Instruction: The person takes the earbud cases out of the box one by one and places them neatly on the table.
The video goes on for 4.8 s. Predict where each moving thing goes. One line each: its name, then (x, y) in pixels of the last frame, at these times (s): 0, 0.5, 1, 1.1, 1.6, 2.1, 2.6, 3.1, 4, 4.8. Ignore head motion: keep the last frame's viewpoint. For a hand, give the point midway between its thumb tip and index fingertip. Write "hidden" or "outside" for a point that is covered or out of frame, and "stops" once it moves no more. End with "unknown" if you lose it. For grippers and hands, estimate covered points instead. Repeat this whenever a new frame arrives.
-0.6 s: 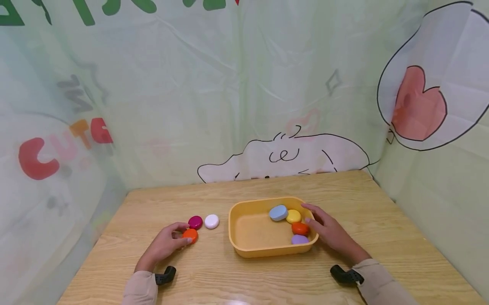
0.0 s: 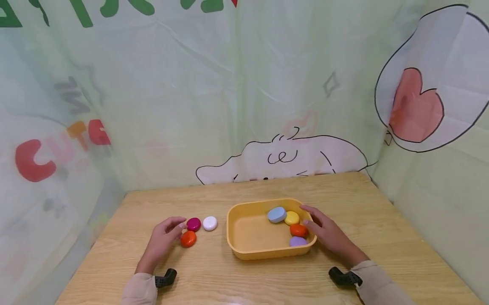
left hand: (199, 221) (212, 217) (232, 214) (236, 213) (258, 203) (274, 199) (291, 207) (299, 219) (308, 227) (309, 232)

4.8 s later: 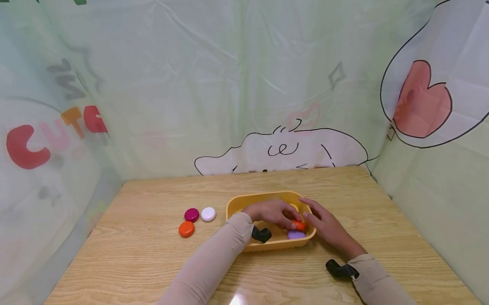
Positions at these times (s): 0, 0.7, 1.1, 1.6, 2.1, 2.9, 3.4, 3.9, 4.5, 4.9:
orange earbud case: (299, 225) (300, 226) (298, 226) (296, 224) (289, 215) (276, 209) (270, 209) (261, 209) (245, 211) (231, 212)
left hand: (309, 226) (308, 227) (309, 225) (307, 223) (301, 216) (289, 210) (284, 211) (275, 210) (259, 211) (245, 211)

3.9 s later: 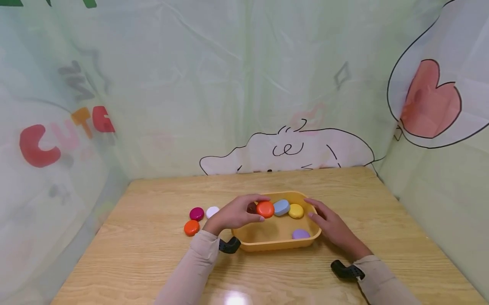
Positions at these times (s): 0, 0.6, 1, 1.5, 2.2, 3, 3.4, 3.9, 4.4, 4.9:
orange earbud case: (265, 209) (250, 211) (236, 212) (218, 211) (205, 217) (208, 223) (211, 225) (209, 229) stops
left hand: (280, 210) (264, 210) (250, 211) (232, 211) (219, 218) (222, 224) (225, 225) (223, 229) (224, 222) (250, 206)

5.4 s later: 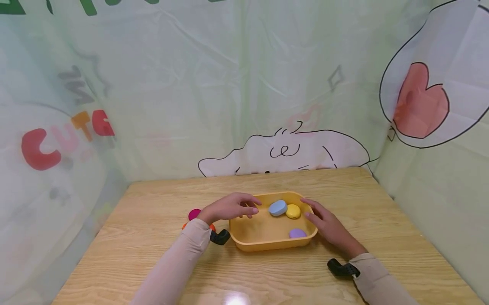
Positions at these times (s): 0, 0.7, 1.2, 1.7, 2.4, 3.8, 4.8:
lavender earbud case: (297, 234) (297, 234) (297, 234) (297, 234) (299, 235) (277, 216) (239, 201)
left hand: (270, 208) (293, 218) (307, 228) (311, 236) (312, 237) (290, 219) (253, 202)

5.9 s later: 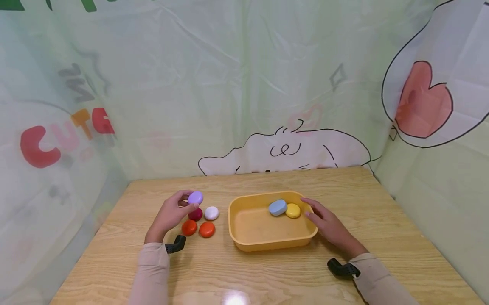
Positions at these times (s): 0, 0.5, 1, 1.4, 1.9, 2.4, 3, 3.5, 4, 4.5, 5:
lavender earbud case: (196, 198) (183, 206) (181, 212) (180, 214) stops
left hand: (208, 199) (196, 205) (194, 211) (193, 213) (190, 209) (206, 193) (250, 195) (275, 208) (294, 216) (310, 207) (313, 209)

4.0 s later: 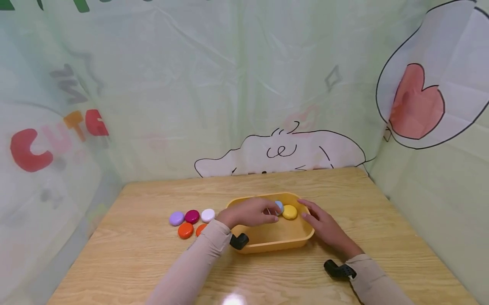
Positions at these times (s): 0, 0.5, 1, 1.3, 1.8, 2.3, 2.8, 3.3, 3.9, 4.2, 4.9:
yellow earbud case: (290, 212) (290, 212) (290, 212) (290, 212) (293, 214) (294, 216) (294, 218) (294, 219) (293, 218) (293, 215) (282, 201)
left hand: (290, 217) (307, 209) (310, 210) (310, 210) (306, 213) (303, 216) (308, 218) (306, 220) (306, 219) (306, 217) (294, 201)

